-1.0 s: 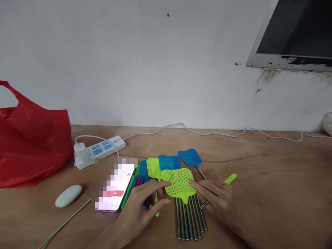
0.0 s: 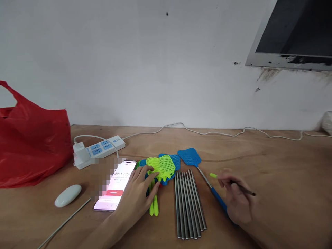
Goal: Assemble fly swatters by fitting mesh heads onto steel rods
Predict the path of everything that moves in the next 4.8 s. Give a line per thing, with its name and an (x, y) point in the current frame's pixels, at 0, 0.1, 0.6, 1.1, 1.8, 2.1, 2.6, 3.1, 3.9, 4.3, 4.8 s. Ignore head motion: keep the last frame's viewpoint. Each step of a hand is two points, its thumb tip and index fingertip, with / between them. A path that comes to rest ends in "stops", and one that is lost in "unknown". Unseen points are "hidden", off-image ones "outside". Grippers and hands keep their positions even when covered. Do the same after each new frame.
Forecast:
lime green handle grip: (215, 176) (215, 176) (209, 192) (180, 191) (171, 199) (172, 199) (172, 201) (174, 198) (170, 201) (169, 203) (156, 192)
telescopic steel rod: (239, 186) (247, 183) (225, 175) (198, 180) (193, 186) (194, 186) (194, 187) (194, 186) (190, 190) (200, 182) (209, 185)
left hand: (157, 181)/(161, 174) (157, 182)/(162, 175) (159, 186)/(163, 174) (171, 203)/(172, 201) (169, 204)/(162, 212) (169, 206)/(162, 213) (171, 208)/(163, 215) (167, 203)/(162, 218) (171, 204)/(169, 212) (167, 202)/(161, 223) (162, 188)/(153, 201)
right hand: (232, 184)/(220, 181) (251, 182)/(235, 183) (236, 157)/(225, 163) (210, 163)/(203, 176) (203, 170)/(196, 184) (203, 171)/(196, 185) (203, 170)/(197, 184) (201, 175)/(196, 183) (197, 184)/(191, 188) (215, 169)/(213, 175) (212, 166)/(211, 178)

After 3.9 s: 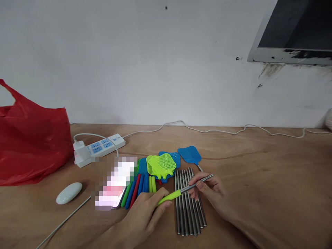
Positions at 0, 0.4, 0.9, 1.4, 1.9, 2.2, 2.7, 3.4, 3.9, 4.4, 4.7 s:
lime green handle grip: (168, 199) (167, 201) (154, 190) (148, 184) stops
telescopic steel rod: (189, 187) (199, 179) (208, 182) (207, 187) (191, 186) (183, 184) (184, 186) (184, 181) (184, 180) (179, 188) (179, 190)
left hand: (169, 202)/(168, 209) (165, 199)/(159, 219) (161, 186)/(151, 198) (152, 184)/(141, 198) (164, 194)/(159, 205) (163, 197)/(158, 208) (162, 202)/(157, 216) (157, 197)/(154, 212) (160, 198)/(158, 208) (162, 198)/(160, 207) (163, 200)/(160, 210)
right hand: (195, 181)/(189, 186) (214, 167)/(212, 172) (211, 163)/(210, 175) (208, 164)/(208, 177) (199, 169)/(195, 181) (197, 172)/(191, 176) (205, 168)/(203, 170) (212, 160)/(212, 162) (207, 164)/(204, 167) (194, 177)/(190, 180) (192, 182)/(188, 184)

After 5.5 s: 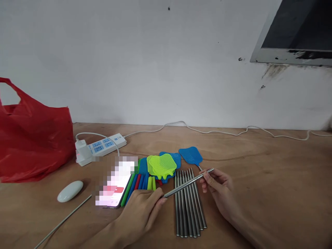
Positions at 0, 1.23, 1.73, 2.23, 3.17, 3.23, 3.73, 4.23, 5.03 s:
telescopic steel rod: (187, 184) (176, 181) (175, 187) (177, 191) (215, 194) (216, 196) (204, 203) (203, 201) (202, 201)
left hand: (164, 197)/(159, 210) (161, 194)/(158, 206) (162, 195)/(160, 208) (169, 210)/(166, 214) (169, 208)/(166, 213) (167, 207)/(168, 213) (168, 210)/(174, 215) (169, 213)/(181, 204) (168, 212)/(182, 205)
right hand: (203, 174)/(201, 175) (210, 173)/(203, 167) (203, 183)/(195, 173) (191, 191)/(194, 164) (208, 163)/(209, 158) (204, 167)/(206, 161) (201, 177)/(200, 178) (199, 181)/(199, 181) (207, 176)/(207, 175)

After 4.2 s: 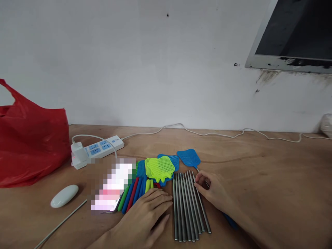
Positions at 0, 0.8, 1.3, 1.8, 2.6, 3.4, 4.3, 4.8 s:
blue mesh swatter head: (188, 158) (188, 158) (189, 150) (176, 166) (169, 181) (167, 184) (161, 166) (161, 165)
blue handle grip: (229, 219) (229, 219) (239, 218) (240, 225) hidden (231, 226) (230, 225) (229, 222)
telescopic steel rod: (199, 171) (202, 174) (205, 174) (204, 190) (199, 198) (210, 183) (215, 182) (218, 182)
left hand: (167, 217)/(179, 208) (166, 216)/(180, 208) (165, 214)/(174, 212) (152, 187)/(157, 180) (154, 184)/(155, 174) (156, 179)/(150, 176) (156, 182)/(160, 173) (155, 182)/(156, 175)
right hand: (197, 184)/(197, 184) (205, 178)/(205, 177) (201, 171)/(200, 172) (194, 182)/(199, 194) (189, 194)/(201, 208) (196, 176)/(193, 185) (198, 175)/(189, 170) (205, 167)/(197, 175)

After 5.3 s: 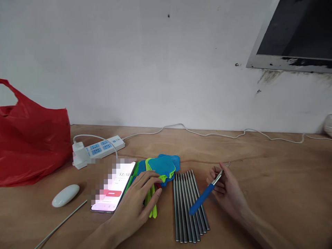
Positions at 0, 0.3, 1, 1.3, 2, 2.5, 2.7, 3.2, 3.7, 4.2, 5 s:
blue handle grip: (202, 199) (175, 195) (169, 195) (166, 190) (150, 192) (155, 191) (152, 188) (152, 187) stops
telescopic steel rod: (216, 180) (197, 184) (196, 180) (210, 174) (203, 182) (202, 184) (202, 184) (200, 184) (185, 189) (179, 194) (183, 192)
left hand: (159, 190)/(165, 185) (165, 199)/(168, 199) (160, 196)/(158, 213) (160, 197)/(164, 195) (152, 197)/(141, 211) (154, 196)/(144, 211) (151, 198)/(144, 211) (156, 192)/(144, 207) (161, 195)/(160, 185) (163, 209)/(158, 220) (163, 206)/(157, 220)
right hand: (214, 162)/(213, 179) (200, 173)/(195, 184) (207, 172)/(202, 176) (216, 164)/(214, 171) (206, 168)/(203, 177) (205, 168)/(201, 178) (205, 168)/(201, 178) (210, 165)/(201, 179) (197, 181)/(195, 185) (201, 176)/(193, 181) (200, 180)/(198, 184)

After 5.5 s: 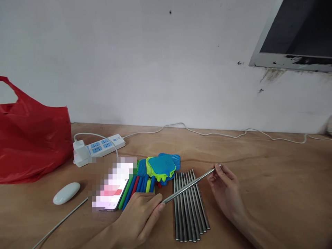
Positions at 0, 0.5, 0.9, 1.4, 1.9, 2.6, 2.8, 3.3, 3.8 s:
telescopic steel rod: (189, 185) (184, 180) (177, 184) (177, 186) (181, 196) (214, 195) (205, 199) stops
left hand: (161, 203)/(156, 220) (160, 199)/(156, 214) (162, 200)/(158, 215) (164, 203)/(158, 217) (171, 216)/(161, 222) (163, 200)/(157, 212) (163, 200)/(157, 213) (162, 197)/(158, 209) (150, 193)/(151, 208)
right hand: (216, 167)/(216, 171) (214, 167)/(211, 160) (198, 181)/(193, 168) (201, 182)/(197, 164) (195, 178)/(190, 178) (202, 168)/(199, 169) (205, 167)/(201, 169) (203, 188)/(197, 189) (208, 196)/(214, 203)

